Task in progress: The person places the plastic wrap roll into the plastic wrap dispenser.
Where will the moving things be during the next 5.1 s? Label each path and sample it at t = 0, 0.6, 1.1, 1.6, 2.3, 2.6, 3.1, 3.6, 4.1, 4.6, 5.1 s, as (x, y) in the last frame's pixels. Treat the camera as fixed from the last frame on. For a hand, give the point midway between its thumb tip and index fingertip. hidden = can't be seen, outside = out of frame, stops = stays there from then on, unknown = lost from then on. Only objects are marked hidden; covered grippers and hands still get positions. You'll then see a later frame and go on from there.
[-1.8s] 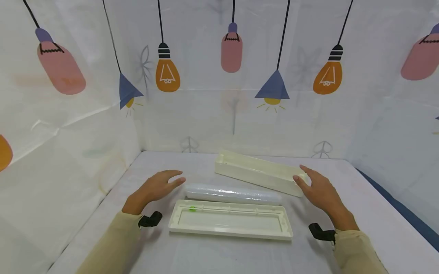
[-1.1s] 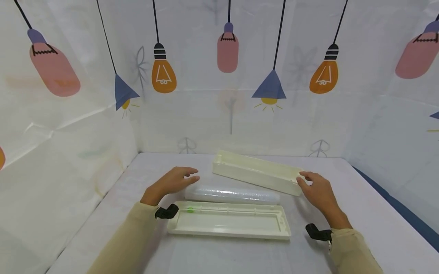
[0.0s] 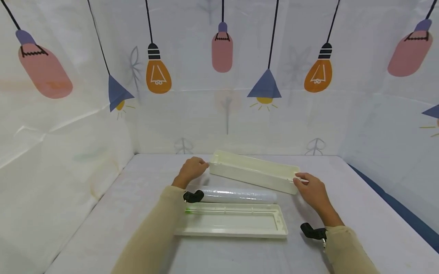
cream dispenser base box: (254, 172) (255, 171) (254, 171) (254, 171) (254, 171) (254, 171) (253, 172) (252, 172) (250, 172) (245, 170) (242, 169)
left hand: (207, 165) (211, 158) (213, 157) (215, 158) (216, 159) (215, 160) (214, 162) (213, 162) (211, 161) (206, 160) (199, 160)
right hand: (299, 178) (302, 176) (301, 178) (300, 177) (298, 177) (298, 177) (295, 177) (295, 176) (294, 176) (290, 172) (288, 171)

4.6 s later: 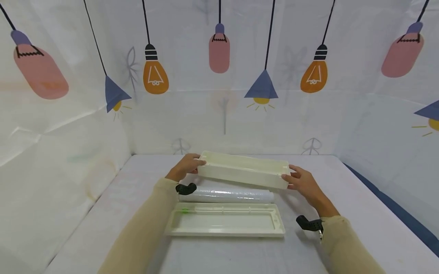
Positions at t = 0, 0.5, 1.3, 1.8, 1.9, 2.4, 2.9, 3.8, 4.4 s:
cream dispenser base box: (243, 170) (240, 169) (233, 169) (228, 169) (227, 170) (225, 171) stops
left hand: (203, 161) (197, 160) (191, 166) (186, 168) (185, 169) (183, 170) (181, 172) (173, 178) (171, 185)
right hand: (287, 171) (284, 170) (278, 168) (273, 169) (272, 170) (270, 170) (268, 172) (277, 173) (277, 185)

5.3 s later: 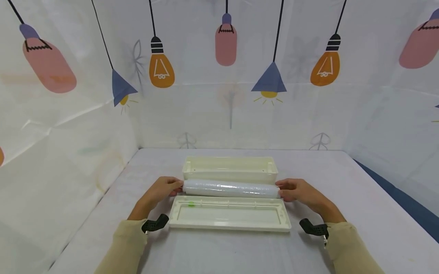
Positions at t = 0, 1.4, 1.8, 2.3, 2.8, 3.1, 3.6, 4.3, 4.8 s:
plastic wrap roll: (231, 189) (231, 188) (231, 188) (232, 187) (232, 186) (231, 185) (231, 180) (229, 174) (230, 161)
left hand: (182, 187) (182, 188) (183, 185) (184, 185) (184, 185) (183, 185) (182, 181) (181, 176) (184, 161)
right hand: (279, 191) (278, 192) (280, 192) (279, 192) (279, 191) (279, 186) (280, 178) (279, 169) (278, 159)

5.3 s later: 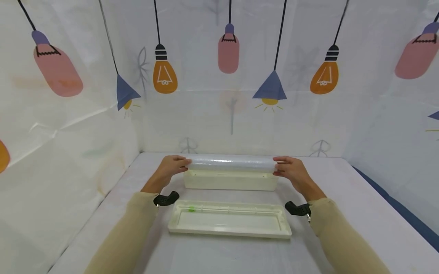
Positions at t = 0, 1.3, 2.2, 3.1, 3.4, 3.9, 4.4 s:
left hand: (188, 160) (191, 161) (188, 164) (189, 168) stops

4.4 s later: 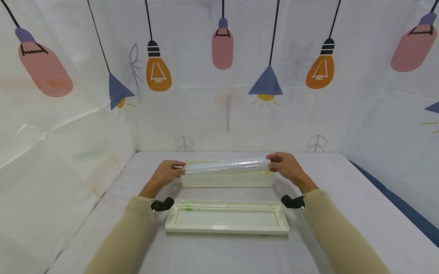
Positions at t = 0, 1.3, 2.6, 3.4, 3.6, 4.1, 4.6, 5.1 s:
cream dispenser lid with green cutter: (227, 217) (227, 217) (227, 217) (227, 217) (227, 217) (227, 217) (226, 212) (229, 204)
left hand: (184, 168) (186, 169) (173, 179) (179, 201) (179, 203) (180, 205) (180, 198) (181, 192)
right hand: (270, 162) (270, 164) (278, 189) (278, 207) (278, 209) (278, 207) (278, 202) (281, 190)

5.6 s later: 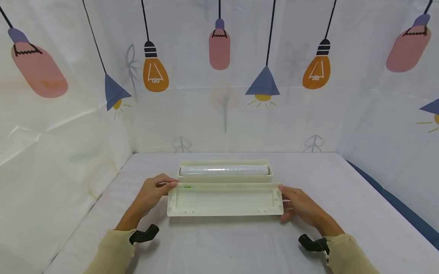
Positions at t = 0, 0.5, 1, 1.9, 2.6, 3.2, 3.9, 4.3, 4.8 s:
cream dispenser lid with green cutter: (225, 199) (225, 194) (227, 192) (229, 185) (232, 180) (231, 175) (233, 169) (232, 166) (232, 163)
left hand: (176, 186) (172, 178) (173, 182) (176, 179) (177, 176) (176, 170) (179, 164) stops
right hand: (278, 189) (279, 186) (279, 184) (283, 178) (287, 173) (287, 167) (289, 163) (288, 161) (286, 158)

